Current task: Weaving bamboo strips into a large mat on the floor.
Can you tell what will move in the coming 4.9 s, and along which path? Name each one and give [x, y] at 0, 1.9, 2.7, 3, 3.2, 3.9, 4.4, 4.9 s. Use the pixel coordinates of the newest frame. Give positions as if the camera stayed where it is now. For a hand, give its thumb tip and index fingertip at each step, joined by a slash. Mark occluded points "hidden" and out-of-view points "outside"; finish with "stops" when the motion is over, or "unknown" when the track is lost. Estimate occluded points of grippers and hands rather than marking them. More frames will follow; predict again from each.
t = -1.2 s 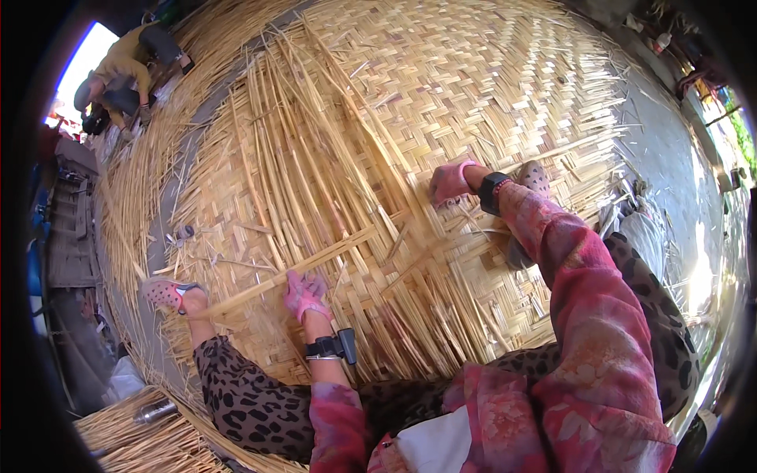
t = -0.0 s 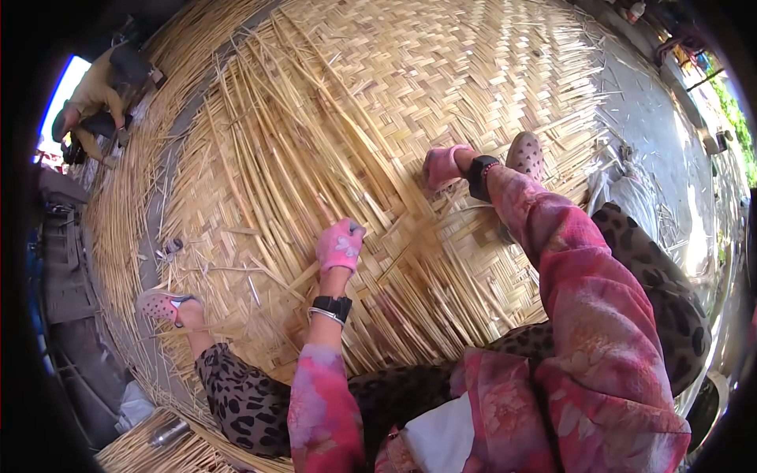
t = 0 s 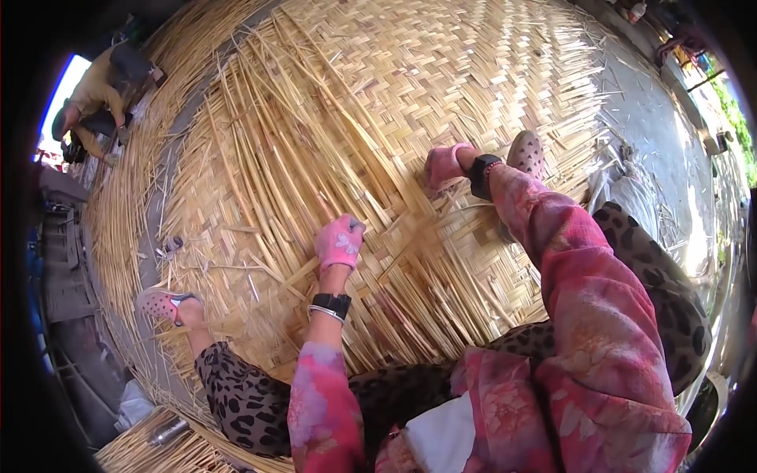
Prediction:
long flat bamboo strip: [300, 276] [288, 279] [273, 295] [279, 284] [272, 295] [286, 222] hidden hidden
left hand: [357, 227]/[351, 227] [364, 228]/[358, 232] [362, 233]/[355, 236] [372, 230]/[364, 231] [360, 233]/[351, 234] [320, 265]/[319, 265] [313, 206]/[299, 196] [317, 209]/[305, 212]
right hand: [427, 195]/[427, 184] [326, 156]/[319, 145] [329, 143]/[332, 146] [354, 147]/[361, 142] [336, 170]/[337, 164] [339, 226]/[343, 223] [341, 212]/[353, 218] [339, 212]/[347, 217]

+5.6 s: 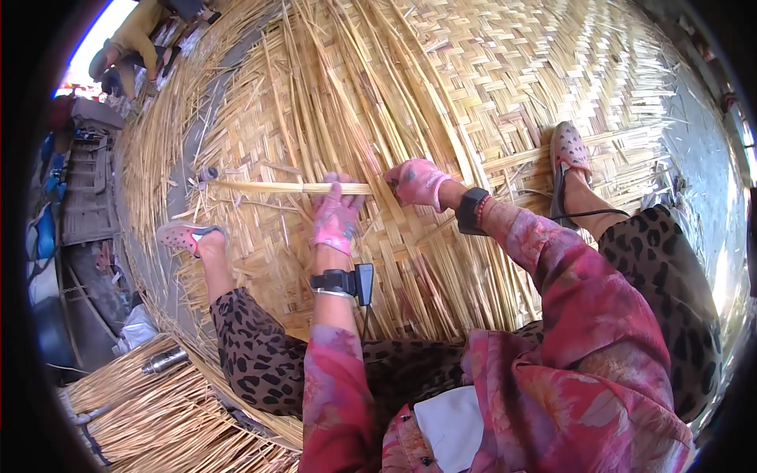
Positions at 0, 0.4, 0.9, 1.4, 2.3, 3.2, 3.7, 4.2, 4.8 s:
long flat bamboo strip: [302, 188] [309, 222] [285, 236] [396, 124] [360, 97] [322, 107] [287, 206] [292, 177] [255, 249]
left hand: [321, 187]/[322, 178] [343, 204]/[341, 203] [303, 222]/[299, 216] [325, 173]/[321, 174] [342, 165]/[330, 163] [332, 181]/[331, 179] [237, 227]/[240, 220] [238, 217]/[238, 208] [301, 233]/[296, 234]
right hand: [393, 193]/[385, 187] [416, 195]/[409, 188] [349, 220]/[341, 211] [366, 174]/[364, 184] [354, 187]/[364, 196] [357, 184]/[361, 183] [344, 208]/[337, 205] [367, 195]/[362, 192] [359, 192]/[356, 191]

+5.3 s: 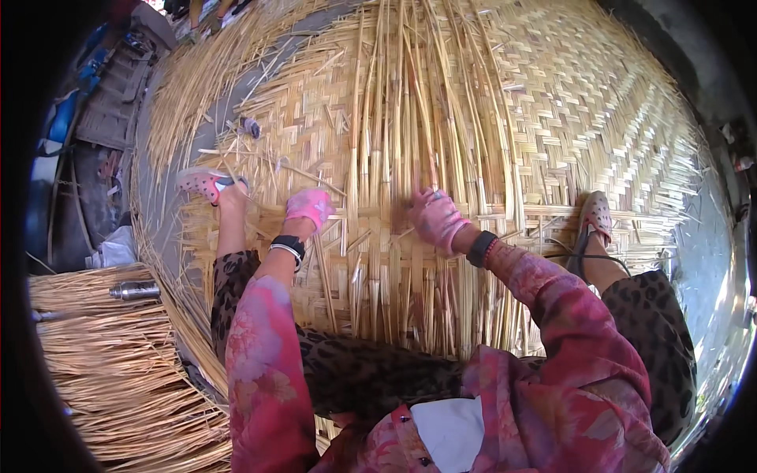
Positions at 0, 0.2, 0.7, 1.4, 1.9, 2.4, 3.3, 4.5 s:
long flat bamboo strip: [284, 212] [277, 208] [289, 209] [325, 214] stops
left hand: [328, 204]/[317, 203] [325, 203]/[313, 203] [324, 211]/[317, 209] [415, 192]/[416, 181] [414, 189]/[416, 173] [440, 223]/[436, 208] [443, 221]/[448, 198] [439, 224]/[449, 202]
right hand: [417, 215]/[422, 209] [419, 209]/[420, 199] [453, 185]/[454, 182] [494, 181]/[497, 178] [433, 187]/[439, 190] [413, 160]/[420, 160] [446, 133]/[457, 130] [593, 115]/[601, 119]

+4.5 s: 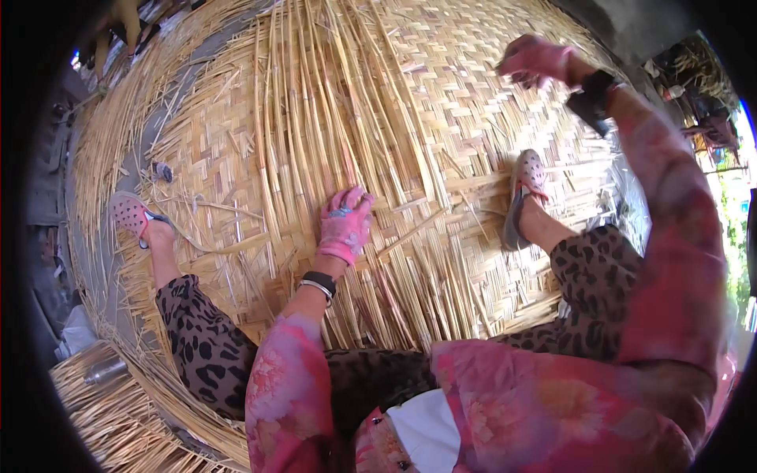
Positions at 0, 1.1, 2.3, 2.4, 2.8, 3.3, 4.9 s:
left hand: [361, 221]/[365, 197] [171, 276]/[159, 257] [162, 250]/[176, 225] [208, 238]/[217, 219] [246, 245]/[241, 233] [243, 241]/[236, 238] [255, 240]/[250, 241]
right hand: [497, 73]/[507, 76] [457, 245]/[455, 233] [414, 182]/[414, 174] [502, 106]/[475, 96] [712, 111]/[694, 101] [602, 151]/[593, 154] [445, 183]/[439, 178]

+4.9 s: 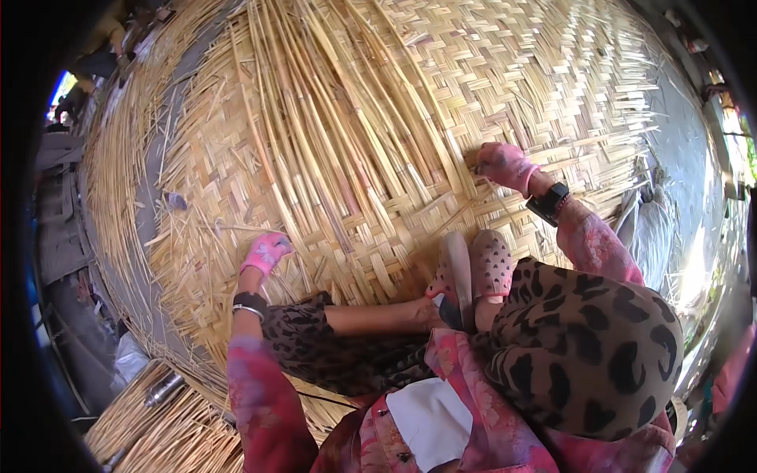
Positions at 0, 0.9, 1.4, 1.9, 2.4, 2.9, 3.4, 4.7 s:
bunch of long bamboo strips: [322, 142] [322, 142] [322, 142] [321, 114] [326, 122] [336, 116] [332, 115] [343, 100]
left hand: [287, 247]/[282, 247] [388, 176]/[386, 160] [356, 182]/[339, 167] [360, 173]/[350, 175] [365, 181]/[357, 173] [371, 174]/[356, 186] [362, 180]/[357, 174] [399, 229]/[399, 212]
right hand: [474, 167]/[468, 161] [476, 172]/[470, 161] [403, 171]/[401, 158] [384, 164]/[388, 163] [381, 182]/[382, 180] [392, 144]/[394, 131] [384, 191]/[391, 183] [399, 145]/[407, 140]

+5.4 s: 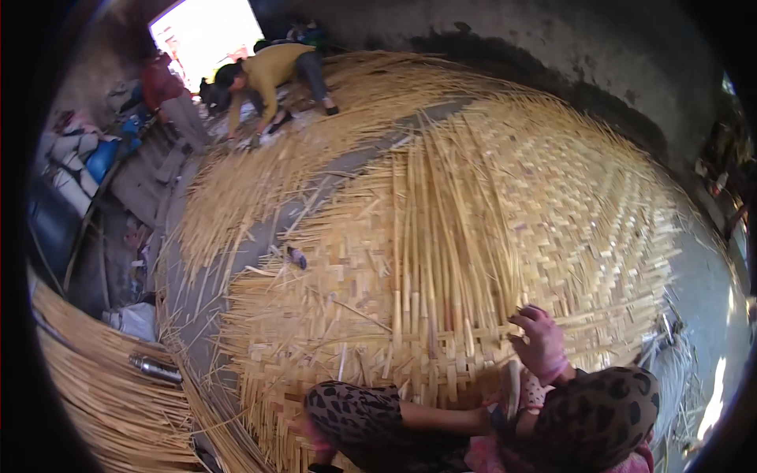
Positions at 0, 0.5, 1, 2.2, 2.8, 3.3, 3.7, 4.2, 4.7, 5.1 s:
left hand: [337, 405]/[352, 398] [529, 391]/[545, 404] [506, 448]/[504, 450] [456, 445]/[455, 439] [479, 413]/[496, 399] [480, 413]/[480, 412] [468, 427]/[481, 423] [469, 427]/[493, 418] [466, 393]/[474, 363] [451, 381]/[450, 337]
right hand: [508, 337]/[509, 320] [526, 386]/[523, 381] [584, 336]/[586, 336] [546, 327]/[543, 320] [594, 144]/[601, 155] [474, 327]/[480, 329] [483, 310]/[488, 304] [461, 319]/[477, 317] [479, 312]/[490, 311] [539, 332]/[542, 324]

